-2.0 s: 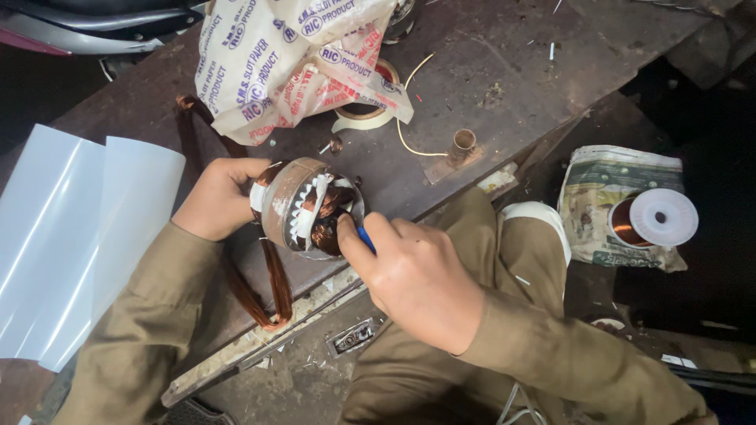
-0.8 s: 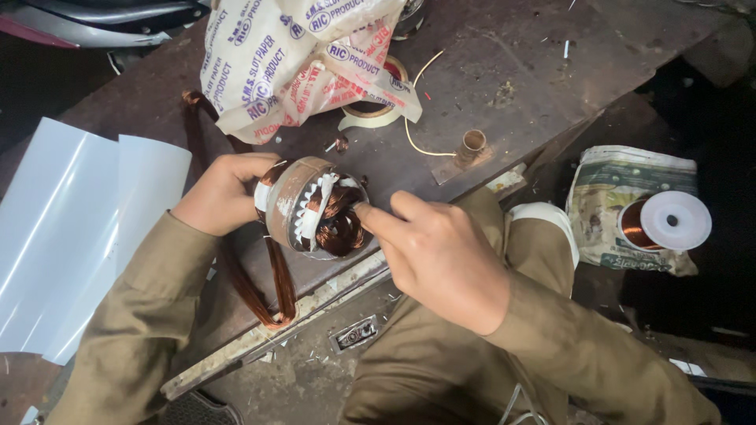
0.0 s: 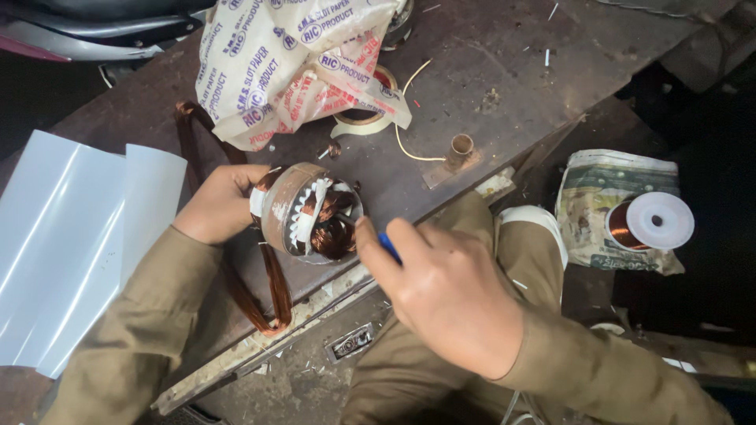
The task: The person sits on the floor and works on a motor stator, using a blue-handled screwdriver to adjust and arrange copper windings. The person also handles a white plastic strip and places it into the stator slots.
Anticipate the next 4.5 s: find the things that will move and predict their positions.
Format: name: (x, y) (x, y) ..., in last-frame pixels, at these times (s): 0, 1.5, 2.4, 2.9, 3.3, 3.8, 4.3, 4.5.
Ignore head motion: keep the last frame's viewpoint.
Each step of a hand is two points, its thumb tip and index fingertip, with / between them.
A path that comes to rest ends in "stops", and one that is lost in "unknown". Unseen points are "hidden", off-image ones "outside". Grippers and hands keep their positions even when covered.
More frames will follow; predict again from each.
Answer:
motor stator with copper windings: (304, 211) (308, 222) (299, 228) (262, 248) (262, 228) (281, 200) (281, 198) (286, 195)
blue-handled screwdriver: (385, 242) hidden (440, 268) (362, 232) (370, 218) (357, 205) (359, 191) (362, 188)
left hand: (287, 204)/(297, 189) (289, 219)/(283, 208) (298, 208)/(307, 173) (303, 203)/(316, 186) (305, 197)/(318, 176) (313, 163)/(327, 140) stops
right hand: (400, 282)/(362, 229) (386, 261)/(356, 220) (422, 273)/(441, 260) (332, 238)/(336, 230) (349, 212)/(344, 209) (337, 211)/(334, 198) (332, 204)/(343, 204) (336, 204)/(352, 209)

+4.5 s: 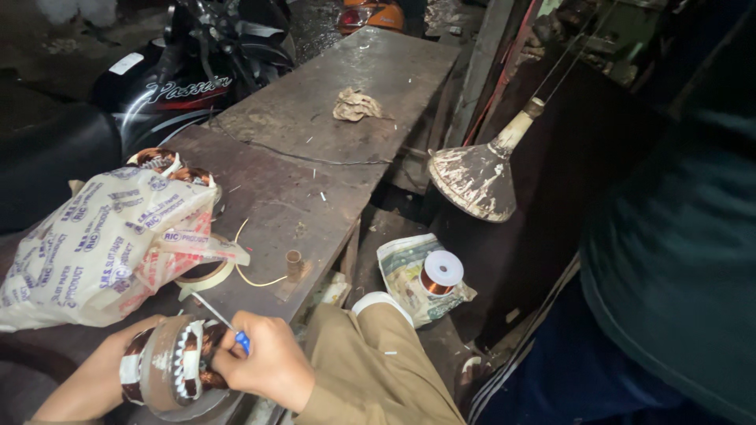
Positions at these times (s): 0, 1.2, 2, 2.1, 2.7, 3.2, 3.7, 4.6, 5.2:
motor stator with copper windings: (172, 362) (197, 367) (201, 366) (200, 366) (194, 367) stops
blue-handled screwdriver: (235, 332) (265, 339) (267, 336) (267, 337) (293, 326) (256, 290) (263, 301) stops
left hand: (174, 355)/(182, 328) (201, 363)/(208, 339) (187, 371)/(202, 335) (185, 373)/(200, 337) (79, 418)/(75, 382) outside outside outside outside
right hand: (217, 356)/(232, 354) (240, 364)/(254, 360) (241, 359)/(262, 354) (245, 360)/(265, 356) (258, 326)/(270, 328) (255, 305)/(238, 275) outside/(210, 421) outside outside

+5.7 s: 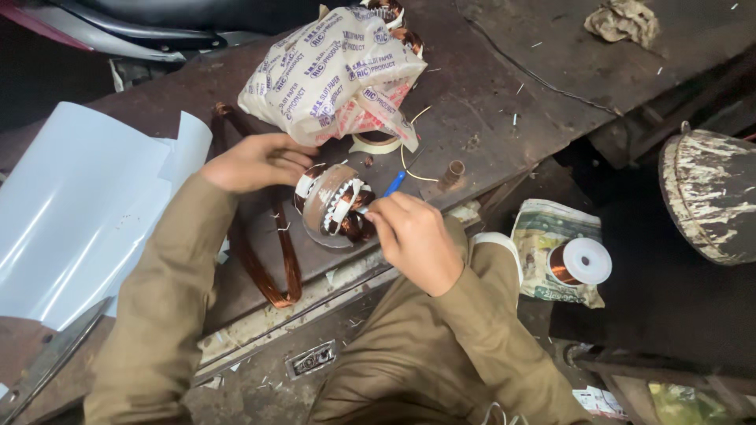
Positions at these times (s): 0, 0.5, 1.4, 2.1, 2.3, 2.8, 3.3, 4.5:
left hand: (300, 176)/(311, 149) (337, 194)/(345, 174) (334, 193)/(344, 174) (338, 194)/(344, 174) (337, 194)/(344, 174) (333, 196)/(341, 178) (334, 196)/(342, 181) (319, 192)/(311, 184)
right hand: (371, 215)/(375, 213) (365, 224)/(365, 219) (356, 217)/(360, 212) (362, 225)/(354, 216) (357, 215)/(363, 207) (365, 215)/(365, 210) (365, 211)/(371, 214) (364, 217)/(370, 216)

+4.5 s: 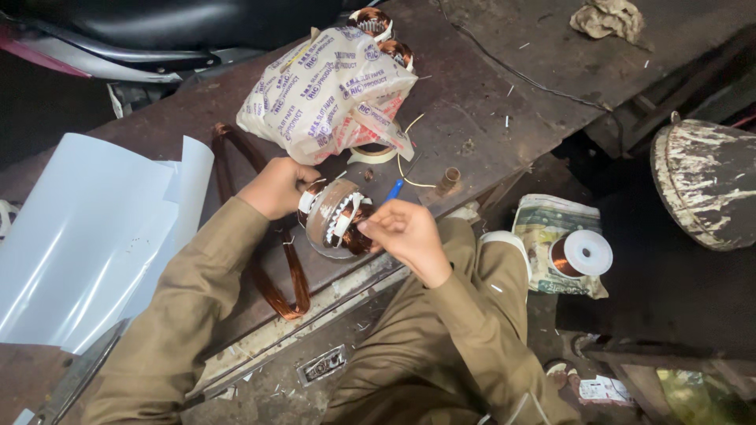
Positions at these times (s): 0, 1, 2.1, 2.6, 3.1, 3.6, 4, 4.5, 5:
left hand: (317, 204)/(309, 197) (314, 203)/(312, 193) (313, 209)/(322, 195) (315, 223)/(332, 210) (318, 220)/(332, 204) (314, 207)/(323, 192) (312, 214)/(328, 201) (316, 216)/(333, 200) (322, 216)/(337, 198)
right hand: (363, 228)/(368, 226) (353, 227)/(349, 175) (386, 234)/(387, 215) (357, 257)/(357, 235) (371, 221)/(376, 176) (357, 207)/(324, 191) (381, 249)/(379, 236) (375, 245)/(366, 221) (373, 231)/(392, 211)

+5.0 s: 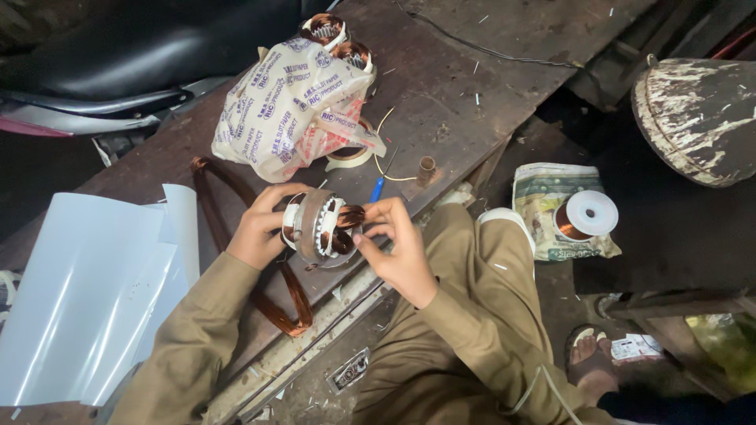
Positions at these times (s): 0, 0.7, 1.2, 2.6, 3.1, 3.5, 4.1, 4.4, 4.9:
left hand: (305, 232)/(315, 212) (311, 231)/(315, 211) (314, 235)/(320, 212) (312, 224)/(312, 208) (315, 218)/(314, 205) (313, 222)/(314, 204) (314, 220)/(312, 202) (312, 226)/(313, 205) (316, 226)/(316, 195)
right hand: (354, 238)/(368, 215) (359, 246)/(345, 230) (354, 235)/(357, 225) (339, 231)/(341, 227) (345, 227)/(348, 227) (347, 229)/(342, 225) (351, 228)/(350, 226) (354, 234)/(352, 230) (359, 240)/(350, 214)

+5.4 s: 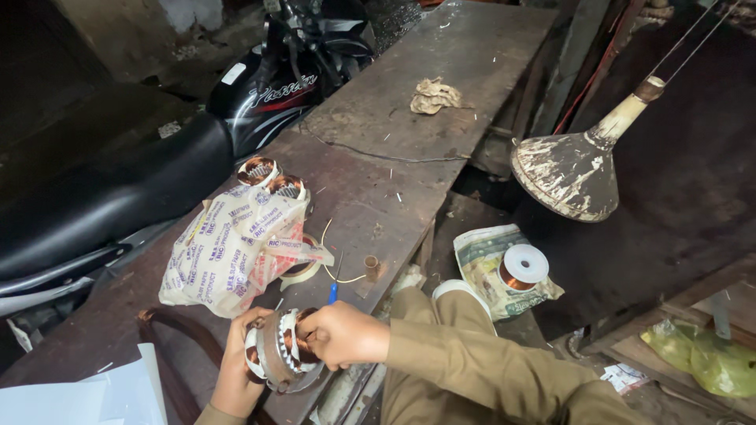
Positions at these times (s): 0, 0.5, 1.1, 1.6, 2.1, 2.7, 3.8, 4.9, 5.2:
left hand: (281, 355)/(270, 319) (285, 358)/(283, 330) (280, 356)/(275, 327) (278, 359)/(278, 336) (278, 360)/(284, 333) (281, 358)/(276, 330) (285, 357)/(271, 323) (286, 361)/(279, 331) (271, 360)/(264, 334)
right hand: (323, 350)/(301, 350) (322, 352)/(307, 353) (315, 348)/(315, 353) (317, 340)/(317, 344) (319, 345)/(315, 335) (315, 345)/(302, 344) (317, 345)/(302, 347) (317, 345)/(306, 350) (311, 341)/(309, 334)

